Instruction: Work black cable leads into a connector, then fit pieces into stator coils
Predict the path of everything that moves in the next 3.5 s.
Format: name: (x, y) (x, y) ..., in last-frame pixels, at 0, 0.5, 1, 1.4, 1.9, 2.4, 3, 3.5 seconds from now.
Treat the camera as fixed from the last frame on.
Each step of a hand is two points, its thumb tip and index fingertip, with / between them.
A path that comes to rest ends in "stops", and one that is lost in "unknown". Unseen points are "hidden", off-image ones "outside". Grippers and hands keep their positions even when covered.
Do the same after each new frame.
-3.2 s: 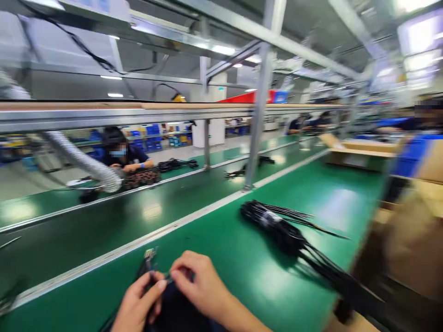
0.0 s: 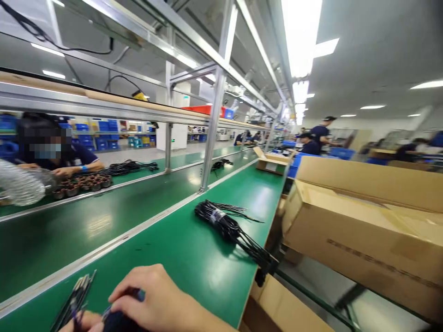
right hand: (112, 305)/(108, 304) (112, 312)/(107, 313) (108, 308)/(101, 310) (118, 294)/(109, 303) (120, 300)/(103, 313) (117, 303)/(107, 310) (122, 292)/(113, 306) (122, 293)/(116, 307)

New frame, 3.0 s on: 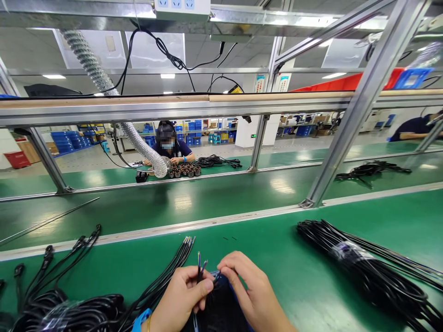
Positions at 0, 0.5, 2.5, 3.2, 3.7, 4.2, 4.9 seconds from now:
black cable with stripped leads: (200, 277) (200, 279) (205, 287) (192, 278) (197, 277) (196, 280) (196, 281)
left hand: (217, 279)/(213, 285) (217, 283)/(213, 287) (211, 296)/(218, 285) (212, 272)/(205, 285) (213, 274)/(209, 282) (215, 276)/(207, 288) (216, 280)/(211, 288)
right hand: (225, 266)/(219, 273) (224, 267)/(220, 275) (217, 299)/(213, 294) (224, 263)/(221, 275) (219, 268)/(214, 273) (220, 266)/(215, 272) (215, 273)/(209, 275)

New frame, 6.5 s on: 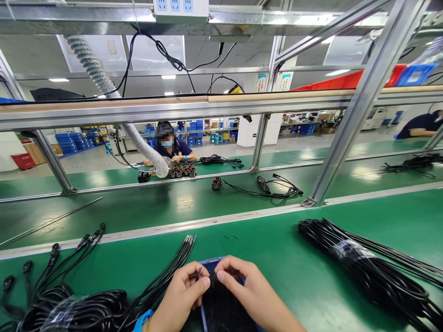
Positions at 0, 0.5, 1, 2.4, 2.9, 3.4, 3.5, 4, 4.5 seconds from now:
black cable with stripped leads: (198, 279) (196, 280) (193, 281) (199, 281) (200, 281) (201, 286) stops

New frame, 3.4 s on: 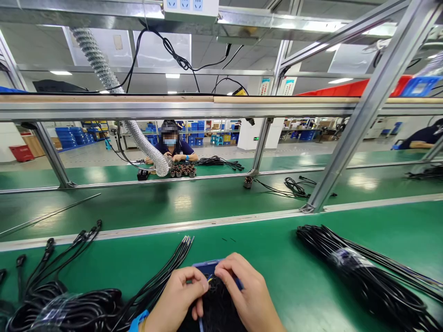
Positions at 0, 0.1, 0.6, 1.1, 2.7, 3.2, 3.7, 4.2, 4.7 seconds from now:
black cable with stripped leads: hidden hidden hidden hidden hidden (171, 264) (214, 281) (207, 267) (202, 267)
left hand: (211, 280)/(206, 291) (211, 280)/(205, 291) (213, 283)/(209, 293) (212, 284)/(208, 291) (202, 285)/(197, 279) (158, 275)/(168, 259) (220, 287)/(212, 289) (224, 270)/(217, 273) (215, 269)/(211, 276)
right hand: (220, 267)/(217, 278) (219, 268)/(217, 279) (213, 276)/(209, 282) (217, 268)/(211, 280) (206, 312)/(210, 318) unknown

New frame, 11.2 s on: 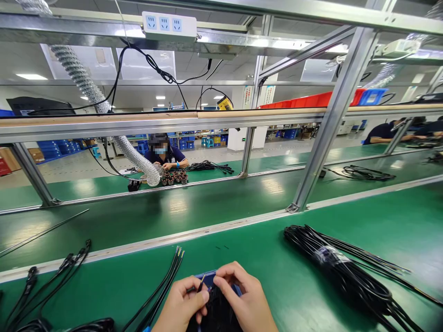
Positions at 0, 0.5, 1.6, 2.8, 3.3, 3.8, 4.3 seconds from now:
right hand: (215, 277)/(215, 281) (213, 278)/(213, 283) (210, 303)/(208, 309) (221, 276)/(217, 284) (220, 274)/(214, 277) (217, 277)/(211, 281) (217, 280)/(210, 282)

